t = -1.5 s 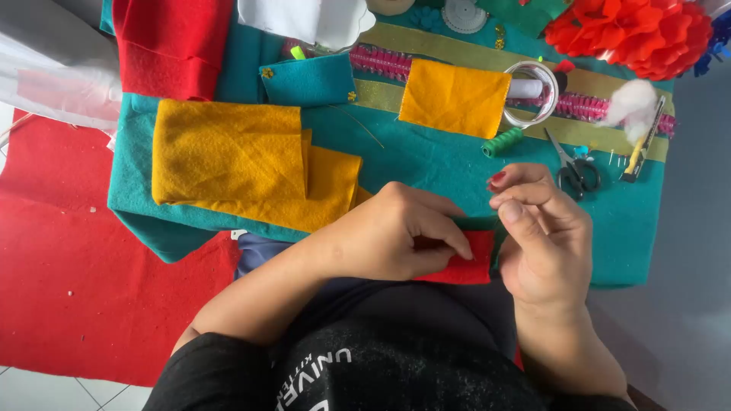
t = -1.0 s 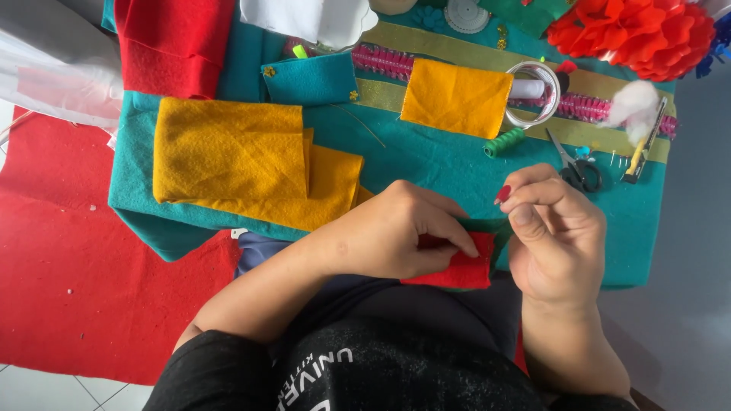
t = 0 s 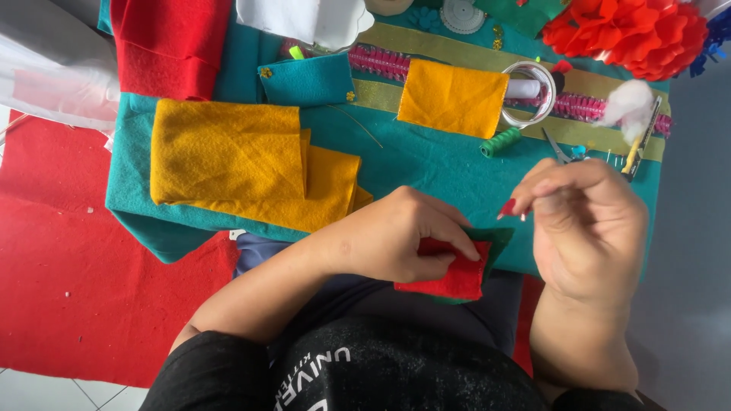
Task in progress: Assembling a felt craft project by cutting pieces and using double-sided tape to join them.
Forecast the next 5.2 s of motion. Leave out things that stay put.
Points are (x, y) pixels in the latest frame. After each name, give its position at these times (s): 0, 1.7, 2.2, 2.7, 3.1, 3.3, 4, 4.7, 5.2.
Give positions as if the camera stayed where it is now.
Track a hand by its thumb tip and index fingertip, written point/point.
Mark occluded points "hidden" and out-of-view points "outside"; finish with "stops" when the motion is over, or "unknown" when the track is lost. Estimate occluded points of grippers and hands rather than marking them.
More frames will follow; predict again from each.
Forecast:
red and green felt pouch: (451, 268) (445, 278) (445, 282) (446, 272) (449, 266) (449, 257) (457, 214) (483, 202) (440, 184)
sewing needle with thread: hidden hidden hidden hidden hidden (557, 252) (486, 222) hidden hidden
left hand: (445, 260)/(474, 260) (441, 266)/(468, 266) (442, 270)/(468, 272) (446, 269)/(476, 241) (449, 269)/(461, 209) (452, 262)/(455, 205) (473, 225)/(476, 182) (463, 235)/(481, 165) (411, 164)/(398, 122)

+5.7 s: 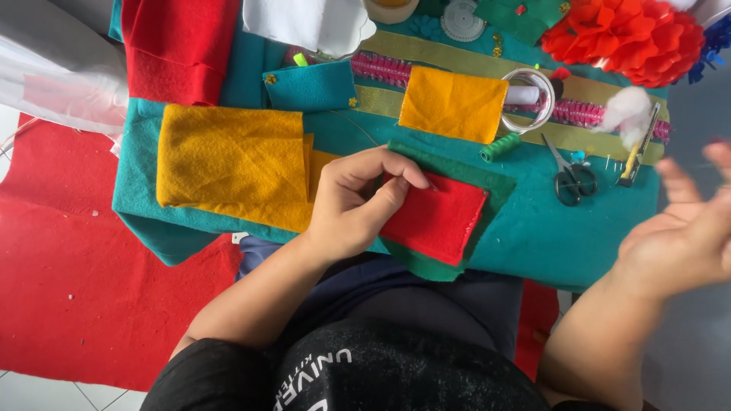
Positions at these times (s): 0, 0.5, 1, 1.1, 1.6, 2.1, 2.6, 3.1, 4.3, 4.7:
red and green felt pouch: (439, 212) (420, 190) (428, 196) (429, 191) (456, 196) (461, 195) (463, 196) (465, 196) (429, 175) (448, 184)
small black-handled scissors: (570, 175) (568, 174) (581, 166) (564, 208) (497, 239) (498, 236) (500, 238) (509, 237) (479, 227) (494, 236)
left hand: (402, 176)/(421, 188) (412, 180)/(406, 169) (408, 179)/(420, 181) (410, 178)/(421, 179) (425, 195)/(446, 203) (451, 211)/(455, 206) (448, 214)/(461, 213) (456, 214)/(462, 209) (424, 182)/(407, 103) (440, 182)/(442, 147)
right hand: outside (573, 189)/(594, 180) (575, 188)/(588, 174) (547, 235)/(559, 233) (488, 274)/(470, 259) (491, 270)/(472, 256) (492, 266)/(475, 256) (493, 258)/(489, 268) (479, 197)/(483, 204) (506, 185)/(528, 143)

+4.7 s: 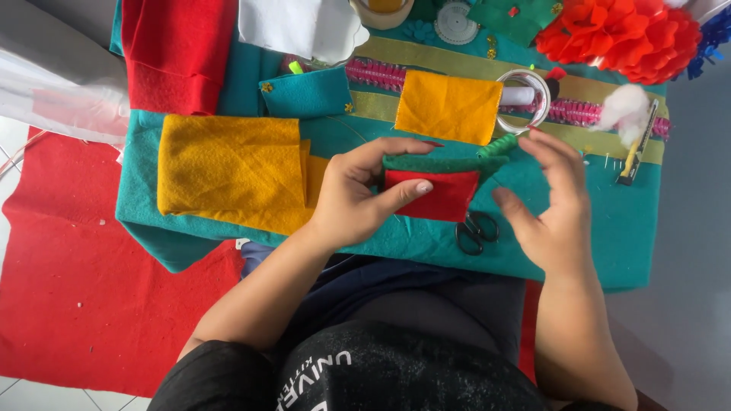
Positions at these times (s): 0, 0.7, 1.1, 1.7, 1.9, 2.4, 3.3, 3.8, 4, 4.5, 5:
red and green felt pouch: (436, 187) (428, 188) (437, 224) (452, 211) (454, 211) (456, 217) (463, 141) (452, 138) (450, 138) (418, 150) (421, 145)
left hand: (429, 185)/(430, 151) (411, 168)/(407, 119) (454, 215)/(442, 137) (437, 195)/(447, 183) (439, 198)/(449, 186) (449, 206)/(450, 188) (436, 205)/(364, 109) (410, 208)/(400, 129) (411, 185)/(431, 143) (399, 163)/(397, 119) (401, 163)/(393, 140)
right hand: (497, 187)/(518, 144) (539, 171)/(585, 137) (454, 213)/(466, 223) (463, 193)/(473, 188) (474, 190)/(479, 197) (461, 196)/(486, 161) (463, 180)/(465, 159) (466, 177)/(460, 166) (468, 176)/(462, 166) (481, 171)/(482, 165) (440, 159)/(448, 145)

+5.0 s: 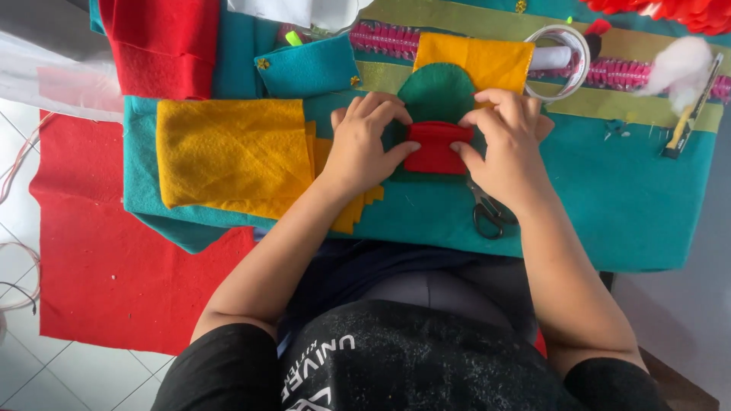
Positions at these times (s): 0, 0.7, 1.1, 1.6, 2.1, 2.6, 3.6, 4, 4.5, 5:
red and green felt pouch: (437, 130) (435, 123) (435, 123) (434, 122) (434, 118) (436, 119) (437, 122) (440, 118) (434, 115) (433, 119)
left hand: (414, 148)/(406, 123) (419, 143)/(418, 117) (419, 145)/(421, 119) (422, 146)/(414, 133) (405, 137)/(392, 125) (405, 114)/(388, 130) (408, 144)/(419, 120) (412, 141)/(417, 125) (404, 139)/(408, 107) (403, 139)/(408, 107)
right hand: (459, 143)/(467, 129) (444, 156)/(444, 144) (449, 147)/(445, 125) (448, 147)/(452, 146) (480, 138)/(490, 149) (496, 132)/(499, 127) (454, 161)/(473, 124) (459, 140)/(459, 127) (463, 122)/(473, 94) (455, 135)/(446, 118)

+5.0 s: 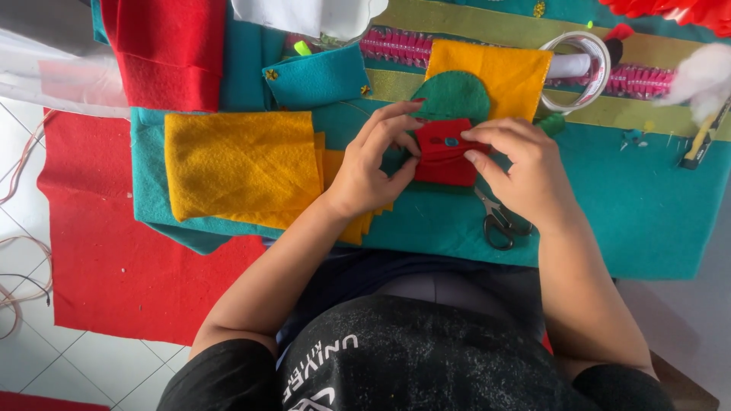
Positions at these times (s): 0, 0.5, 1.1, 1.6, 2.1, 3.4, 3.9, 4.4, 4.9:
small black-handled scissors: (497, 217) (497, 217) (497, 217) (497, 217) (497, 217) (497, 217) (497, 217) (498, 219) (562, 189)
left hand: (416, 155)/(422, 127) (410, 149)/(418, 121) (418, 148)/(418, 116) (428, 169)/(429, 137) (423, 167)/(430, 131) (415, 150)/(410, 124) (417, 160)/(436, 134) (428, 160)/(434, 125) (438, 160)/(449, 121)
right hand: (470, 150)/(461, 133) (503, 119)/(496, 114) (470, 129)/(482, 129) (477, 165)/(492, 163) (478, 161)/(484, 149) (482, 161)/(489, 157) (471, 167)/(484, 142) (499, 239)/(514, 221) (556, 223)/(575, 184)

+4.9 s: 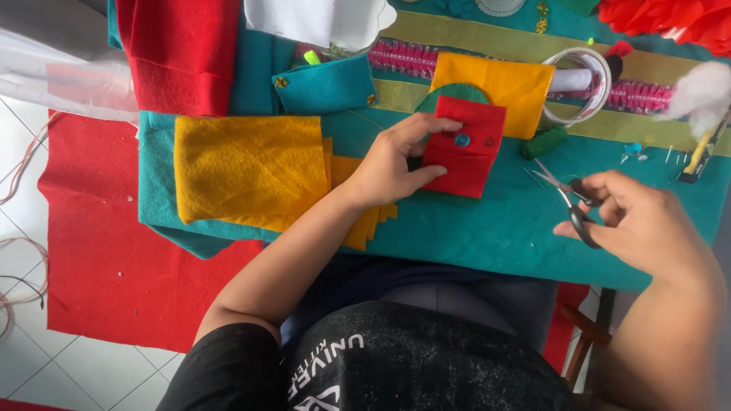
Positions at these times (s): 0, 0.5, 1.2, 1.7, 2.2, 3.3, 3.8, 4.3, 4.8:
red and green felt pouch: (463, 144) (465, 159) (461, 159) stops
small black-handled scissors: (570, 198) (539, 215) (524, 202) (527, 200) (524, 193) (528, 185) stops
left hand: (447, 167)/(459, 129) (439, 178)/(465, 143) (450, 179)/(460, 142) (449, 179)/(461, 141) (446, 179)/(453, 138) (448, 182)/(458, 141) (449, 182)/(458, 141) (446, 176)/(458, 140) (448, 176)/(460, 142)
right hand: (561, 233)/(580, 194) (533, 236)/(521, 220) (523, 224)/(514, 211) (526, 223)/(520, 213) (521, 215)/(524, 207) (529, 206)/(523, 196) (526, 206)/(528, 199) (529, 200)/(530, 202) (524, 205)/(537, 201)

